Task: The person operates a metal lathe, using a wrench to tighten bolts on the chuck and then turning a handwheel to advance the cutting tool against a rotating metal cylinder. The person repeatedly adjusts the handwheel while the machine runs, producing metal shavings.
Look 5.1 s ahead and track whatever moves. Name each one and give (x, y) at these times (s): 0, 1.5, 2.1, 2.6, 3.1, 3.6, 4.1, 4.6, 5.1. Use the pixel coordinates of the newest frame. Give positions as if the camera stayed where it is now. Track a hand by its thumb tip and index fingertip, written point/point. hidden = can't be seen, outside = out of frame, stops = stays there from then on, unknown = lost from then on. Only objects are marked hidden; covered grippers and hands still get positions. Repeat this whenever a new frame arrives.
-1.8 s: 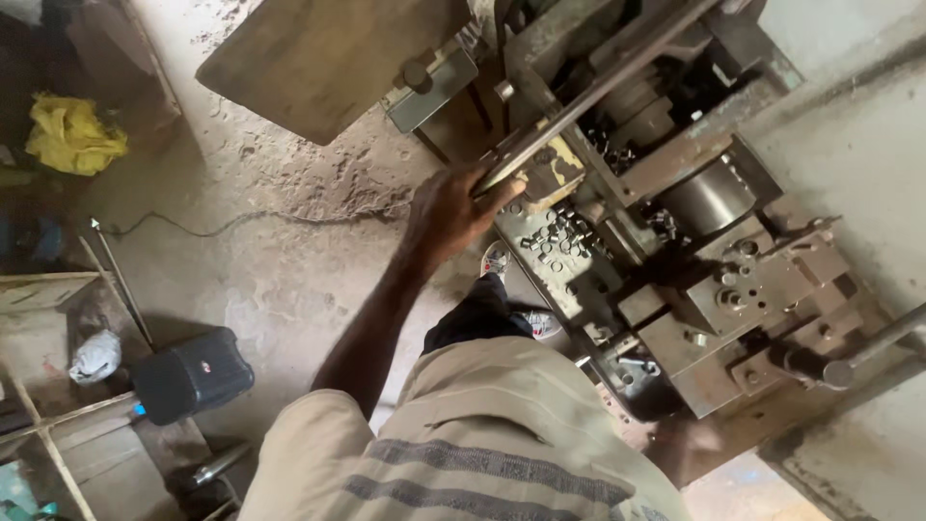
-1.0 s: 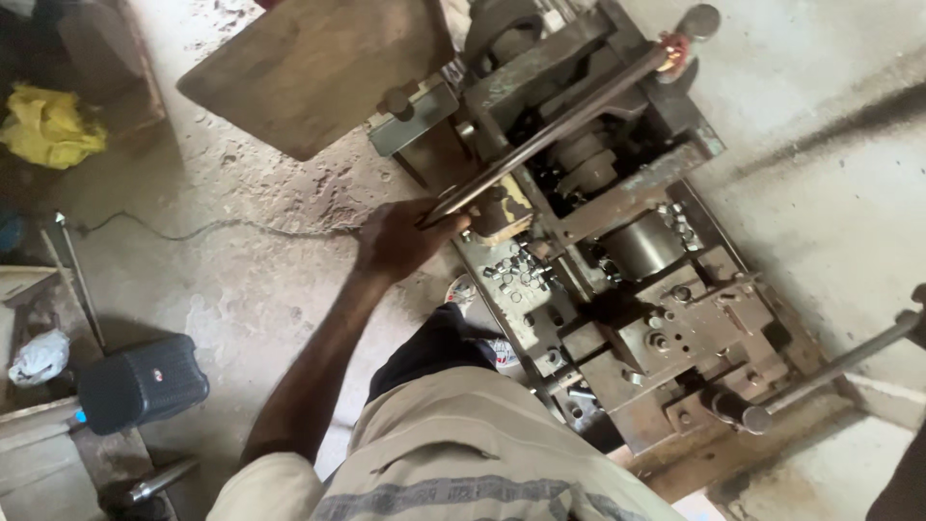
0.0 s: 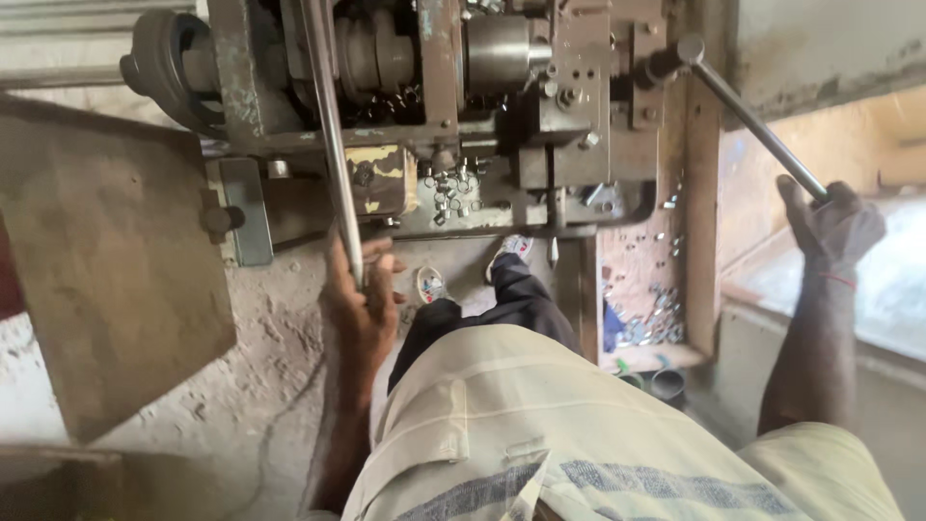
long steel lever with red tassel: (331, 123) (317, 177) (228, 147) (226, 115) (228, 109) (230, 94) stops
short steel lever with round hub: (760, 127) (714, 113) (710, 194) stops
black handwheel: (554, 232) (554, 232) (566, 258) (567, 260) (569, 272) (570, 267) stops
left hand: (384, 255)/(353, 220) (242, 327)/(230, 308) (77, 344)/(114, 316) (130, 263)/(95, 251) (96, 215)/(53, 204) (114, 208)/(73, 199) (115, 208)/(73, 198) (120, 205)/(78, 197) (127, 218)/(86, 212)
right hand: (793, 192)/(820, 207) (679, 174)/(700, 163) (571, 285)/(573, 275) (527, 258)/(529, 250) (513, 278)/(518, 294) (591, 286)/(585, 298) (543, 292)/(537, 302) (586, 283)/(581, 290) (547, 274)/(542, 270)

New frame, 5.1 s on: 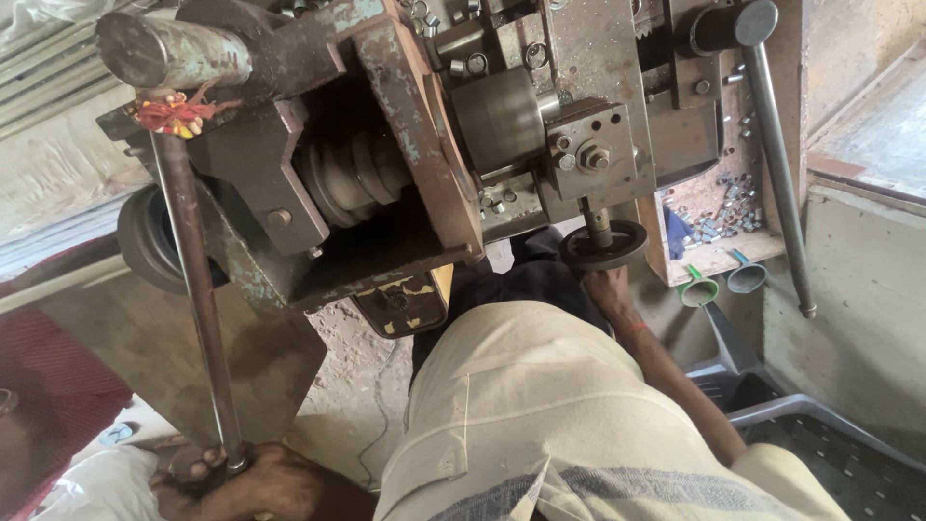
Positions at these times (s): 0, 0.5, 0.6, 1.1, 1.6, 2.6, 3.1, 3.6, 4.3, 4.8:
left hand: (186, 492)/(157, 501) (198, 483)/(175, 476) (164, 501)/(161, 472) (158, 495)/(178, 476) (161, 494)/(176, 478) (161, 495)/(176, 481) (162, 485)/(174, 463) (154, 499)/(183, 480) (152, 501)/(179, 482) (157, 501)/(187, 486)
right hand: (582, 254)/(577, 247) (610, 262)/(589, 279) (629, 257)/(598, 272) (661, 254)/(620, 260) (685, 249)/(625, 258) (571, 258)/(572, 257) (578, 262)/(575, 250) (562, 264)/(568, 254) (640, 241)/(612, 264) (680, 237)/(636, 265)

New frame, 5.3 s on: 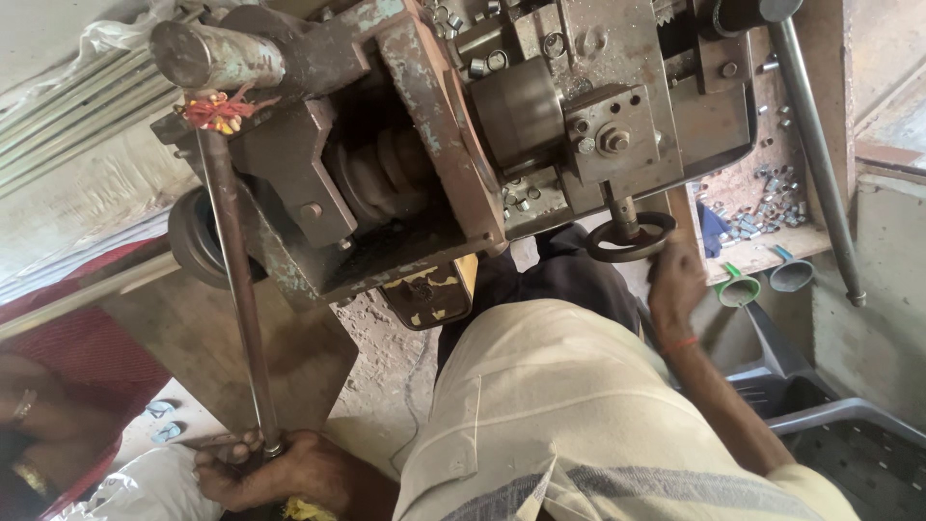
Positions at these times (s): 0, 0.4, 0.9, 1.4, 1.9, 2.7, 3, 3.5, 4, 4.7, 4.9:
left hand: (196, 472)/(215, 457) (187, 477)/(200, 457) (203, 476)/(214, 460) (184, 481)/(202, 460) (186, 481)/(211, 459) (191, 478)/(209, 456) (185, 484)/(198, 459) (222, 470)/(239, 453) (176, 483)/(197, 463) stops
right hand: (671, 233)/(645, 263) (649, 242)/(645, 247) (622, 247)/(623, 229) (610, 242)/(611, 239) (685, 229)/(649, 251) (621, 249)/(616, 264) (640, 240)/(636, 251) (616, 249)/(616, 240) (601, 249)/(600, 242) (695, 225)/(657, 263) (693, 222)/(658, 259)

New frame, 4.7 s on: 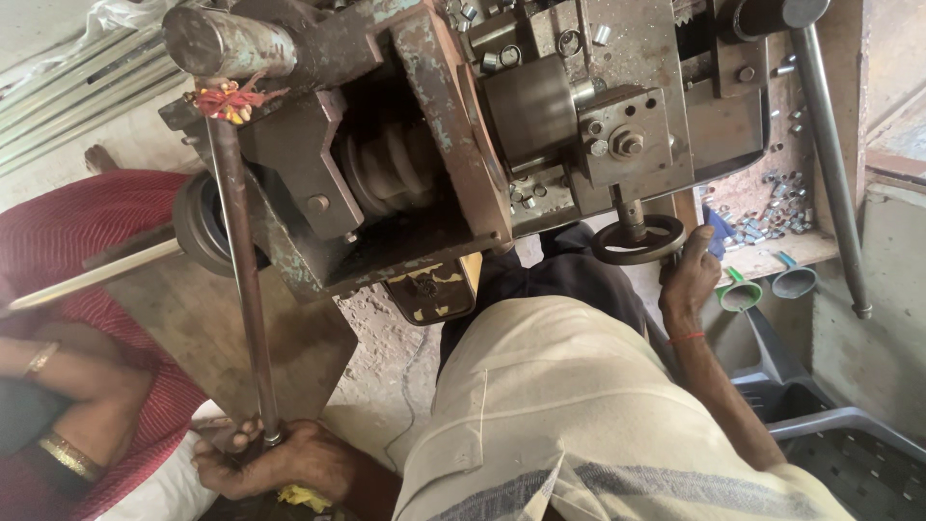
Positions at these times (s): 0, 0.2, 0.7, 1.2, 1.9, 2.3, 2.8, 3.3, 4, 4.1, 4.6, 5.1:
left hand: (193, 465)/(214, 446) (194, 467)/(212, 447) (195, 463)/(215, 443) (270, 433)/(220, 458) (191, 468)/(204, 445) (193, 458)/(216, 447) (193, 464)/(210, 446) stops
right hand: (712, 228)/(671, 265) (710, 224)/(671, 260) (598, 253)/(603, 242) (622, 253)/(613, 245) (606, 253)/(607, 250) (697, 232)/(657, 256) (704, 223)/(672, 260) (650, 247)/(646, 242) (616, 260)/(606, 246) (641, 261)/(632, 248) (669, 241)/(645, 261) (711, 228)/(673, 263)

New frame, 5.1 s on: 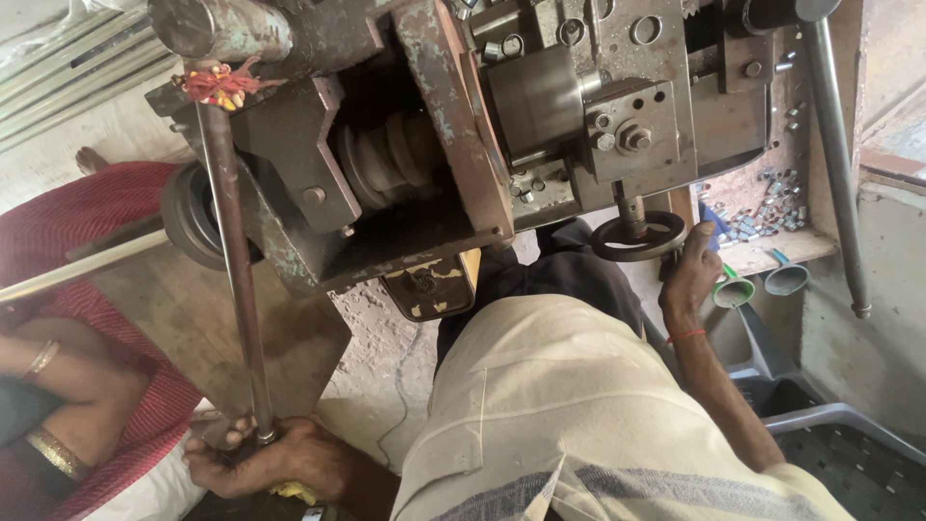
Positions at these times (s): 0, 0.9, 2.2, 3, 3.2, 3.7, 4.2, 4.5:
left hand: (185, 462)/(198, 444) (181, 462)/(202, 440) (185, 460)/(197, 441) (188, 454)/(225, 453) (188, 461)/(219, 447) (203, 451)/(210, 434) (179, 470)/(203, 445) (182, 466)/(204, 444)
right hand: (713, 225)/(673, 259) (631, 266)/(624, 269) (695, 232)/(660, 247) (665, 232)/(643, 261) (595, 246)/(600, 239) (617, 242)/(607, 232) (641, 248)/(639, 241) (625, 247)/(616, 262)

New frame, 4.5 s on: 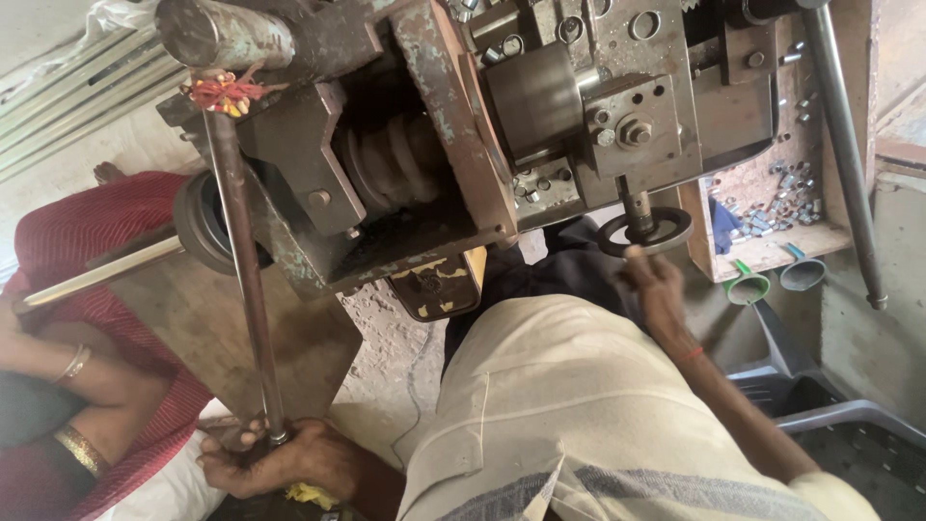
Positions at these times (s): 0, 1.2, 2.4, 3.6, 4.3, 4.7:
left hand: (200, 468)/(221, 447) (206, 457)/(231, 443) (197, 469)/(220, 446) (203, 467)/(242, 458) (210, 464)/(225, 439) (193, 467)/(220, 447)
right hand: (634, 247)/(626, 262) (600, 248)/(606, 237) (617, 248)/(619, 240) (704, 220)/(671, 252) (623, 240)/(622, 233) (607, 255)/(602, 239)

